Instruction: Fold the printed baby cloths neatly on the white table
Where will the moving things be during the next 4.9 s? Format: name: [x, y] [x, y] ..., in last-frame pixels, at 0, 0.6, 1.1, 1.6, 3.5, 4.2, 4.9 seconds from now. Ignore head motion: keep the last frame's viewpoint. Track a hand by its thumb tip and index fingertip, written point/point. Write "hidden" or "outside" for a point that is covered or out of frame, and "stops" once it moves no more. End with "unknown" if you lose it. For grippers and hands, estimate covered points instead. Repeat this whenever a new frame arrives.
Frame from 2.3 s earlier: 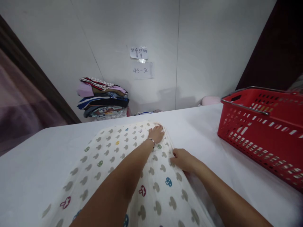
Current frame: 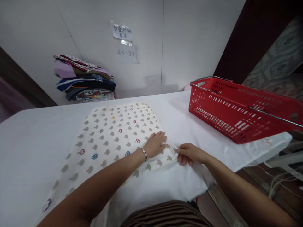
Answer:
stack of cream mushroom-print baby cloths: [116, 140] [114, 144] [114, 144] [116, 146] hidden [84, 55] [127, 132]
left hand: [167, 146]/[168, 139] [177, 162]/[176, 156] [176, 160]/[176, 162] [176, 162]/[178, 159] unknown
right hand: [175, 151]/[178, 156] [182, 156]/[181, 157] [182, 158]/[181, 158] [176, 153]/[178, 156] unknown

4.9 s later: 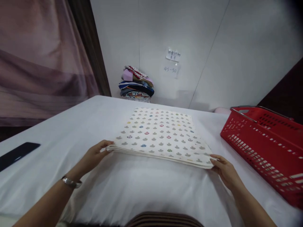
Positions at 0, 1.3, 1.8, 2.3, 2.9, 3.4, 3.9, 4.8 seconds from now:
left hand: [115, 149]/[115, 146] [160, 159]/[161, 161] [161, 159]/[163, 160] [169, 161]/[168, 164] [168, 160]/[169, 162] [167, 158]/[168, 161] [168, 160]/[169, 162] [170, 161]/[169, 163]
right hand: [210, 159]/[210, 156] [183, 162]/[179, 163] [183, 162]/[178, 160] [185, 161]/[179, 158] [183, 165]/[177, 163] [185, 162]/[180, 160] [188, 162]/[185, 163] [187, 163]/[183, 162]

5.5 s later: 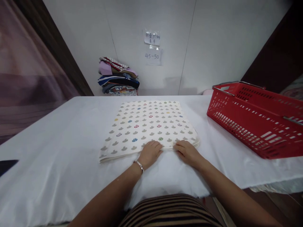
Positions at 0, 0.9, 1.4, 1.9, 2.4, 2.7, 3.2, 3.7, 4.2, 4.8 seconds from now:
left hand: [162, 151]/[162, 149] [163, 147]/[162, 148] [160, 146]/[164, 146] [165, 149]/[166, 150] [166, 148]/[165, 149] [167, 147]/[166, 147] [168, 146]/[167, 148] [171, 149]/[171, 146] stops
right hand: [177, 151]/[174, 150] [177, 147]/[174, 147] [179, 146]/[176, 148] [181, 150]/[179, 151] [182, 148]/[178, 148] [181, 147]/[178, 148] [180, 146]/[180, 149] [179, 145]/[178, 147] [196, 143]/[193, 141] [195, 144]/[192, 145]

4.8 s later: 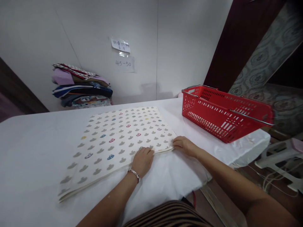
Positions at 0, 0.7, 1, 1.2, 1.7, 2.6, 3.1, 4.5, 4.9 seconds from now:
right hand: [175, 146]/[173, 148] [174, 143]/[172, 147] [178, 146]/[174, 149] [174, 143]/[172, 146] [176, 145]/[174, 146] [175, 147]/[174, 151] [178, 148]/[175, 151] [166, 153]/[164, 154] [167, 154]/[164, 155]

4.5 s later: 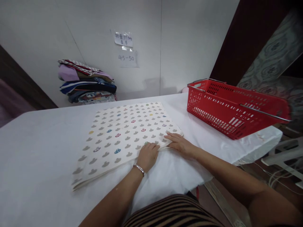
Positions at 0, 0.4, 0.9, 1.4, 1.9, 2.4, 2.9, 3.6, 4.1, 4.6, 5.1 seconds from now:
right hand: [171, 148]/[168, 149] [172, 149]/[169, 150] [184, 137]/[179, 136] [182, 137]/[177, 137] [181, 137]/[176, 138] [183, 143]/[180, 144] [183, 142]/[180, 143] [183, 143]/[178, 141] [183, 142]/[179, 141] [181, 143]/[177, 141] [181, 137]/[179, 139]

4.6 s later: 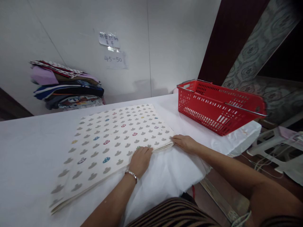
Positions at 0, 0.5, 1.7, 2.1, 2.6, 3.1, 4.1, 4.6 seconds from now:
stack of cream mushroom-print baby cloths: [119, 135] [119, 135] [119, 135] [119, 135] [122, 139] [121, 140] [130, 139] [129, 141]
left hand: [150, 153]/[153, 150] [148, 151]/[151, 147] [149, 155]/[153, 151] [149, 154]/[153, 151] [154, 158]/[161, 152] [156, 160]/[161, 156] [162, 161]/[161, 161] [161, 162]/[159, 161]
right hand: [174, 144]/[170, 142] [173, 138]/[172, 140] [176, 144]/[172, 144] [175, 143]/[174, 144] [180, 142]/[179, 143] [172, 138]/[165, 135] [160, 134]/[159, 128] [152, 148]/[147, 144]

